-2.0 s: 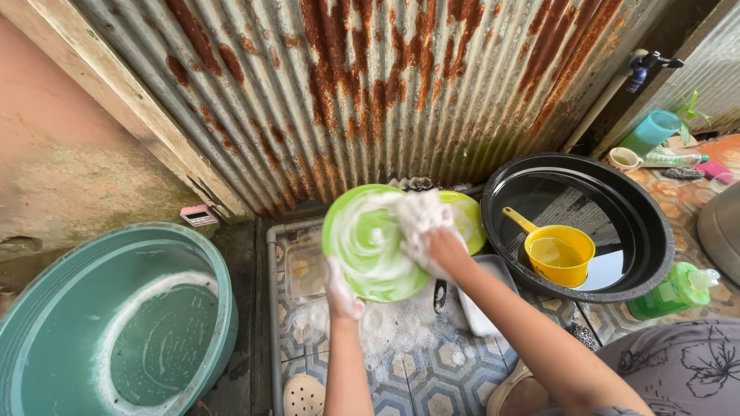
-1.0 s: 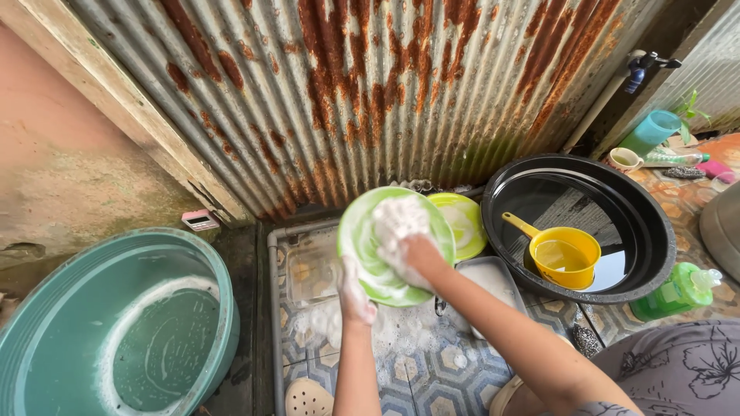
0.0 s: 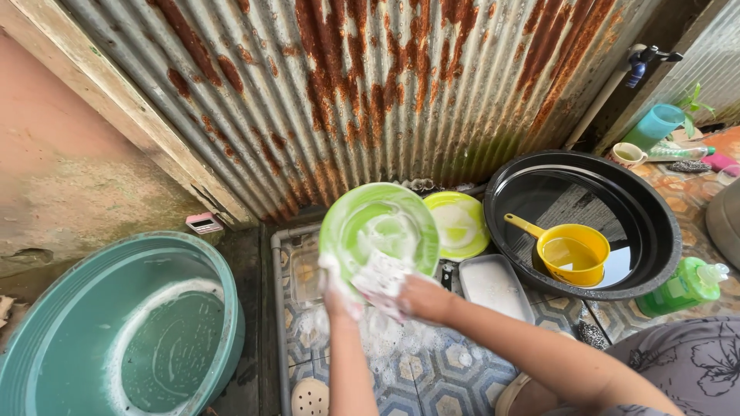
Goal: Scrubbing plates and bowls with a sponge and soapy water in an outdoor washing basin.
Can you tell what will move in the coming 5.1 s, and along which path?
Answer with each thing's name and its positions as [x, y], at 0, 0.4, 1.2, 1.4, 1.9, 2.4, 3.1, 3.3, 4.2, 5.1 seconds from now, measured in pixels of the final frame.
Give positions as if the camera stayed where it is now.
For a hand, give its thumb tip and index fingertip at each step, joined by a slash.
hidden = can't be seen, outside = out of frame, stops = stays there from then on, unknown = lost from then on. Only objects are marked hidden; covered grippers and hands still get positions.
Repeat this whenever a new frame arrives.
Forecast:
green plastic plate: [379, 240] [384, 246] [382, 243] [366, 237] [378, 234] [390, 247] [383, 241] [373, 247] [384, 254] [392, 256]
foamy pink sponge: [383, 280] [386, 283] [387, 282] [396, 261] [381, 272] [375, 280] [381, 282] [399, 266] [391, 259] [434, 208]
left hand: [325, 256]/[341, 247] [328, 257]/[347, 247] [329, 262]/[350, 249] [334, 255]/[368, 238] [336, 262]/[357, 247] [334, 258]/[356, 244] [332, 269]/[354, 251] [324, 268]/[346, 248] [332, 266]/[353, 247] [343, 268]/[351, 258]
right hand: [395, 306]/[384, 294] [395, 302]/[381, 295] [395, 307]/[383, 299] [390, 289]/[378, 276] [383, 307]/[380, 299] [386, 303]/[377, 293] [386, 308]/[373, 287] [386, 311]/[380, 276] [388, 297]/[361, 267] [411, 218]/[403, 211]

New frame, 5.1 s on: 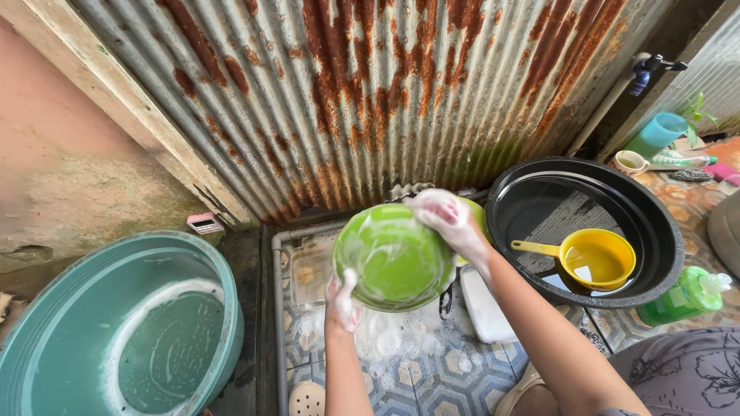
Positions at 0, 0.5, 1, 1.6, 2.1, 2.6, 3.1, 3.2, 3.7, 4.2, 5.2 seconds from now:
green plastic plate: [394, 258] [407, 265] [377, 251] [381, 250] [397, 265] [402, 264] [424, 268] [418, 267] [410, 268] [397, 247] [392, 262]
foamy pink sponge: [436, 210] [411, 199] [418, 234] [386, 256] [372, 239] [410, 199] [381, 249] [387, 227] [407, 204] [432, 199] [397, 234]
left hand: [345, 270]/[353, 259] [375, 269]/[382, 269] [340, 262]/[354, 244] [345, 262]/[354, 248] [403, 277]/[387, 250] [403, 276]/[393, 255] [418, 280]/[401, 255] [415, 274]/[397, 250] [410, 275]/[400, 261] [395, 268]/[384, 261] [342, 268]/[352, 253]
right hand: [413, 220]/[405, 212] [383, 214]/[387, 203] [406, 233]/[412, 203] [377, 270]/[371, 236] [366, 257]/[349, 241] [400, 199]/[387, 188] [380, 256]/[391, 249] [382, 242]/[388, 236] [387, 225]/[388, 214] [421, 194]/[408, 190] [375, 258]/[375, 246]

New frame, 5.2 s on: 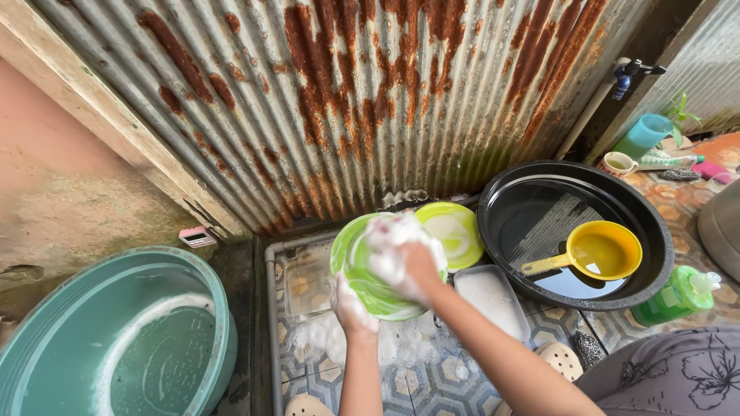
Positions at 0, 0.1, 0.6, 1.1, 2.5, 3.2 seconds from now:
green plastic plate: [387, 266] [388, 261] [381, 271] [383, 255] [377, 264] [382, 241]
foamy pink sponge: [392, 238] [366, 264] [411, 219] [368, 296] [392, 264] [466, 283]
left hand: [338, 273]/[348, 258] [335, 274]/[348, 258] [330, 274]/[345, 265] [337, 271]/[356, 256] [331, 275]/[342, 257] [354, 257]/[351, 252]
right hand: [370, 262]/[371, 251] [358, 299]/[358, 275] [393, 227]/[386, 210] [375, 312]/[370, 305] [395, 234]/[394, 204] [452, 291]/[454, 266]

